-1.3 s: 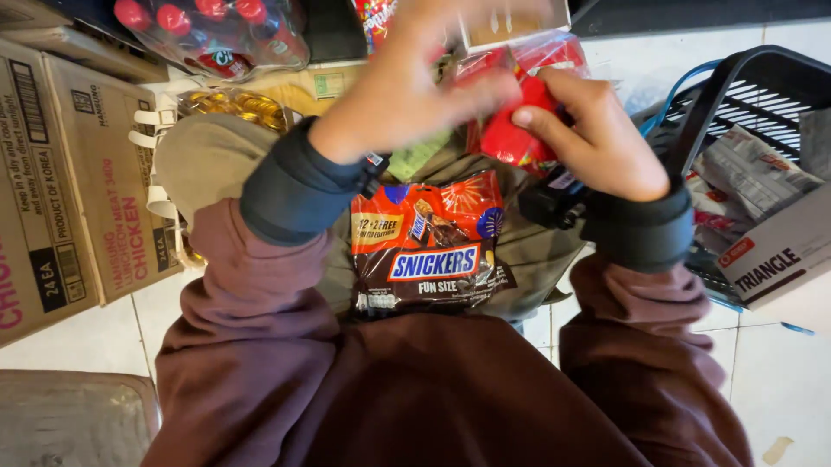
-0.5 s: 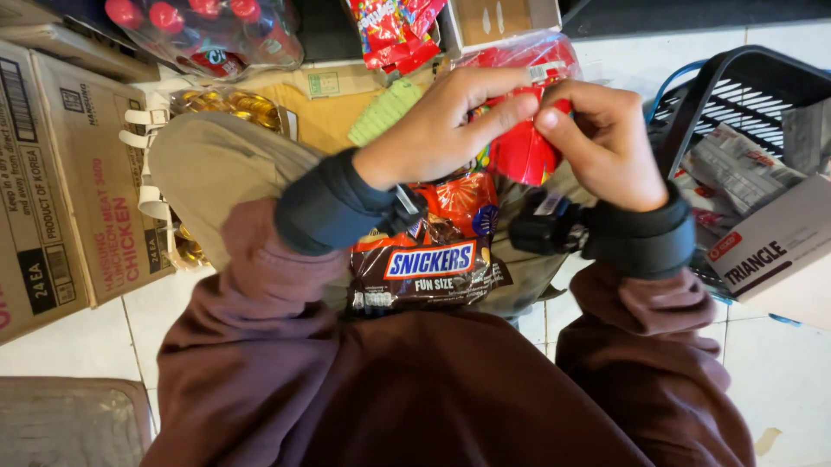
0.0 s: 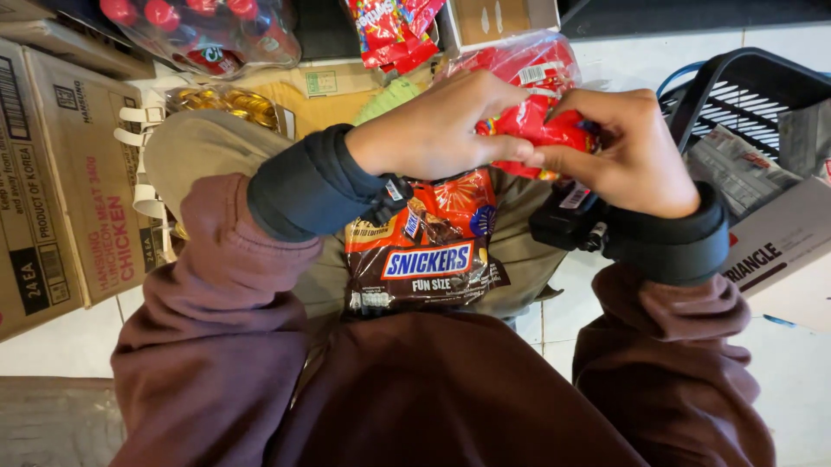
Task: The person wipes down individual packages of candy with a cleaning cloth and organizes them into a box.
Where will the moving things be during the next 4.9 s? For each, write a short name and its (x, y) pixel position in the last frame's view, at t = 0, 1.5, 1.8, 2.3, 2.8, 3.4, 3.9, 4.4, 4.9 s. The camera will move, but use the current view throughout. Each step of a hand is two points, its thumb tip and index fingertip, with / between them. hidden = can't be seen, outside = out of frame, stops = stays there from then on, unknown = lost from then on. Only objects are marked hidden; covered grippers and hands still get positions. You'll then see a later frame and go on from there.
strip of joined red Skittles packets: (552, 132) (522, 57) (521, 38) (515, 133) (516, 183) (546, 183) (562, 168) (640, 107) (517, 158)
red Skittles packet: hidden hidden hidden hidden hidden hidden (498, 163) (443, 110) (459, 212)
red Skittles packet: (509, 136) hidden (379, 40) hidden hidden hidden hidden hidden hidden
right hand: (530, 159)/(551, 141) (536, 60)/(567, 35) (540, 35)/(565, 11) (511, 136)/(514, 113) (511, 161)/(518, 164) (525, 211)/(532, 176) (539, 172)/(553, 167) (652, 116)/(652, 101) (514, 165)/(497, 125)

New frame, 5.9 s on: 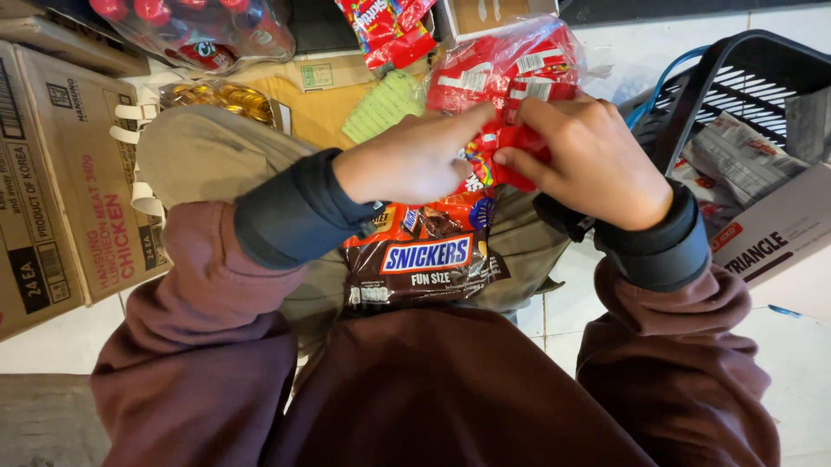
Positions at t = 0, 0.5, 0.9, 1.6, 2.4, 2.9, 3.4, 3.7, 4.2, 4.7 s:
clear plastic bag of Skittles packets: (504, 67) (504, 67) (504, 67) (504, 67) (504, 67) (504, 67) (504, 67) (556, 20) (575, 25) (605, 3)
strip of joined red Skittles packets: (519, 149) (516, 193) (518, 182) (527, 180) (539, 159) (663, 71) (723, 8) (500, 19) hidden hidden
red Skittles packet: (470, 169) (426, 213) (435, 209) (436, 193) (432, 174) (389, 54) outside outside outside outside
left hand: (476, 172)/(493, 104) (502, 180)/(506, 164) (506, 174)/(511, 157) (487, 199)/(495, 171) (476, 163)/(481, 149) unknown
right hand: (504, 156)/(526, 127) (515, 173)/(535, 171) (523, 150)/(532, 157) (503, 201)/(517, 185) (502, 177)/(515, 171) outside outside (499, 18)/(490, 10) (516, 99)/(483, 93) (473, 81)/(465, 45)

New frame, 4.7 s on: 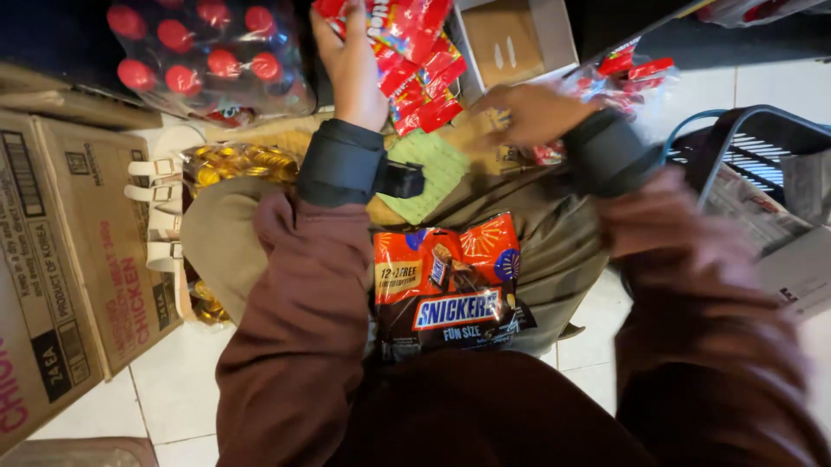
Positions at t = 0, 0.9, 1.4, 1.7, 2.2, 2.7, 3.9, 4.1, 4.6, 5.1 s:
green cleaning cloth: (431, 173) (471, 180) (453, 88) (506, 53) (502, 76) (500, 165) (516, 202) (500, 180) (428, 161) (359, 169)
white square cardboard box: (513, 39) (513, 39) (513, 39) (513, 39) (513, 39) (513, 39) (513, 39) (513, 39) (513, 39) (509, 20)
clear plastic bag of Skittles packets: (610, 97) (624, 114) stops
red Skittles packet: (390, 23) (383, 5) (385, 89) (462, 126) (463, 154) (472, 105) (434, 256) (450, 270) (404, 270) (355, 301)
left hand: (351, 3)/outside (386, 19)/outside (421, 63)/(443, 21) (453, 74)/(482, 55) (456, 95)/(484, 63) (440, 106)/(470, 87) (431, 220)/(444, 204) (437, 219)/(451, 208) (376, 183)/(385, 164) (290, 221)/(308, 194)
right hand: (482, 150)/(473, 114) (472, 165)/(471, 159) (464, 135)/(459, 77) (482, 78)/(511, 40) (487, 113)/(508, 78) (478, 221)/(506, 178) (473, 270)/(492, 226) (487, 227)/(481, 190) (476, 238)/(459, 197) (497, 70)/(492, 64)

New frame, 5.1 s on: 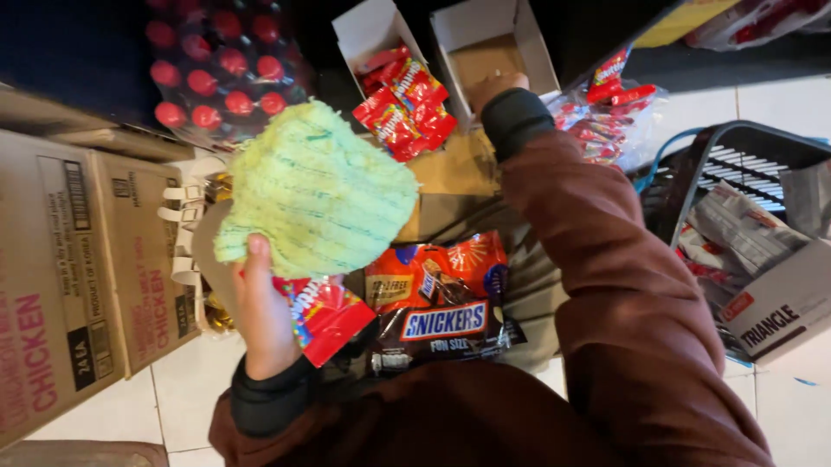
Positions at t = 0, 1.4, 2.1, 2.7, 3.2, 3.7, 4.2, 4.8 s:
green cleaning cloth: (318, 192) (591, 331) (627, 354) (576, 293) (592, 308) outside outside outside
white square cardboard box: (491, 58) (585, 354) (603, 390) (603, 390) (603, 390) (603, 390) (603, 390) (608, 371)
cardboard piece with Korean print: (483, 65) (581, 334) (604, 378) (715, 364) (659, 454) hidden hidden outside
red Skittles packet: (316, 309) (499, 355) (530, 302) (502, 323) (519, 351) (568, 387) (571, 363) (571, 323)
left hand: (255, 235)/(279, 214) (525, 305)/(534, 288) (564, 308)/(567, 289) (522, 264)/(527, 259) (531, 288)/(539, 278) (592, 422)/(615, 369) (572, 359)/(533, 355) (554, 321)/(541, 312)
right hand: (481, 103)/(478, 98) (525, 367)/(530, 328) (649, 414)/(650, 392) (788, 440)/(801, 438) (697, 464)/(698, 424) outside/(726, 397) (661, 394)/(703, 369) outside/(672, 424)

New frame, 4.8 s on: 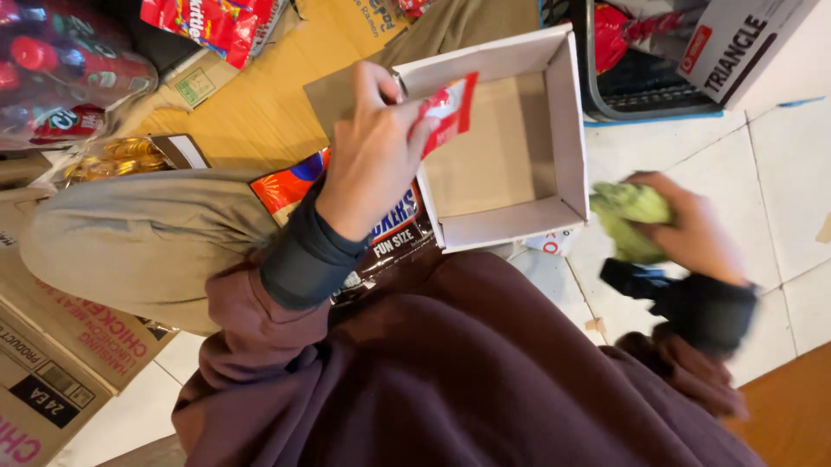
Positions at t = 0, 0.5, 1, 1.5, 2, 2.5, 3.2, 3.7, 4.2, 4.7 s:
green cleaning cloth: (628, 218) (557, 252) (557, 252) (557, 252) (557, 252) (557, 252) (557, 252) (590, 202) (719, 194) (502, 231)
white square cardboard box: (493, 143) (501, 164) (516, 201) (475, 179) (457, 178) (481, 170) (499, 164) (512, 155) stops
red Skittles packet: (444, 112) (449, 119) (488, 166) (486, 123) (407, 108) (429, 108) (451, 97) (470, 79) stops
red Skittles packet: (370, 255) (370, 255) (370, 255) (370, 255) hidden hidden hidden (400, 173) (388, 178) (551, 146)
left hand: (433, 122)/(421, 122) (429, 121)/(417, 118) (459, 135)/(464, 135) (416, 151)/(417, 104) (399, 137)/(376, 70) (410, 99)/(395, 37) (450, 110)/(417, 67) (343, 105)/(333, 64) (340, 144)/(369, 105) (402, 68)/(485, 12)
right hand: (632, 228)/(626, 185) (602, 194)/(632, 154) (512, 189)/(489, 179) (526, 114)/(527, 91) (434, 87)/(418, 63) (463, 92)/(447, 71) (589, 176)/(598, 133) (569, 202)/(584, 151) (682, 187)/(746, 157) (475, 224)/(427, 233)

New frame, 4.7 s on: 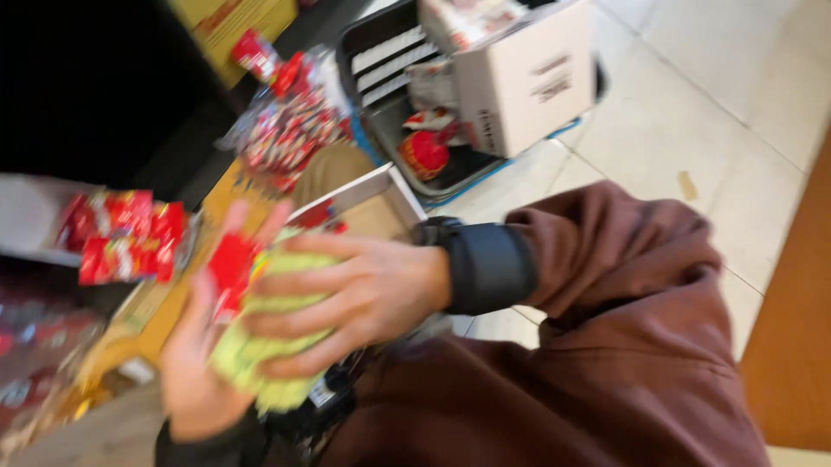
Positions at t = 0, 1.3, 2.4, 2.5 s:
green cleaning cloth: (279, 324) (227, 378) (167, 316) (148, 288)
red Skittles packet: (236, 275) (153, 325) (186, 320) (233, 298)
left hand: (208, 261)/(263, 204) (129, 306)/(194, 220) (172, 275)/(226, 218) (197, 272)/(248, 225)
right hand: (304, 327)/(259, 349) (319, 331)/(277, 320) (299, 256)/(241, 240) (287, 224)/(242, 205)

